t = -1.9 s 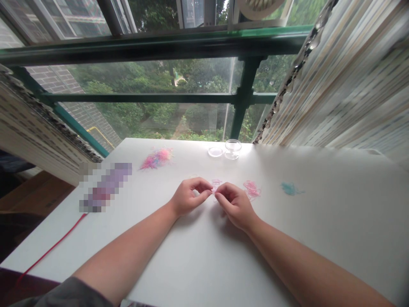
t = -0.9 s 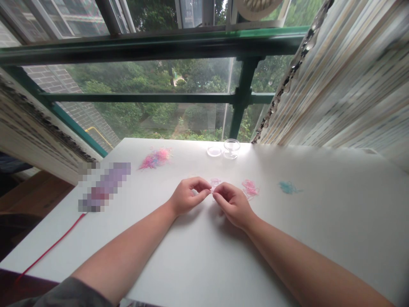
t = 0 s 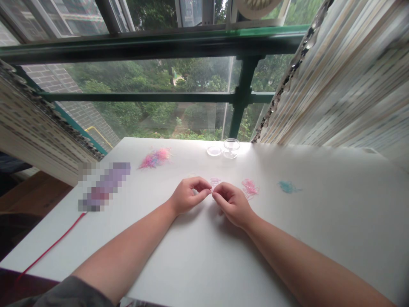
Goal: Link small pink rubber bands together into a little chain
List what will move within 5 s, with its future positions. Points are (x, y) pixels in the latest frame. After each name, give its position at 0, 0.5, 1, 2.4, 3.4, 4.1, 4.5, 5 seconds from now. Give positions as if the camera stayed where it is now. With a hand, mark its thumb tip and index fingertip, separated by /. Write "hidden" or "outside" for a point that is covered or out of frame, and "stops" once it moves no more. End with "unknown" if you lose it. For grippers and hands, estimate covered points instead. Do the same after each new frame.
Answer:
left hand: (210, 192)/(211, 190) (210, 192)/(212, 191) (210, 193)/(212, 191) (211, 193)/(213, 192) (211, 193)/(213, 192) (210, 192)/(211, 191) (199, 183)/(201, 180) (189, 178)/(192, 177)

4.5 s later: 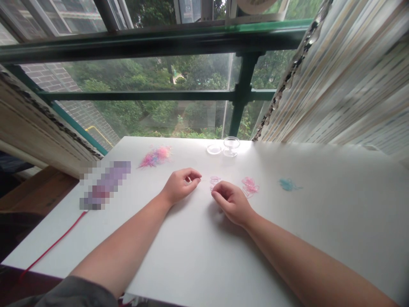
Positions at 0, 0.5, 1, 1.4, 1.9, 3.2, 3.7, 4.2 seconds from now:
small pale rubber band: hidden hidden hidden hidden hidden (160, 157) (171, 161) (192, 173)
left hand: (199, 181)/(201, 179) (189, 176)/(192, 175) (188, 174)/(190, 172) (158, 167)/(152, 157) (161, 166)/(157, 157) (160, 160)/(160, 156) (170, 163)/(171, 159) (190, 175)/(192, 173)

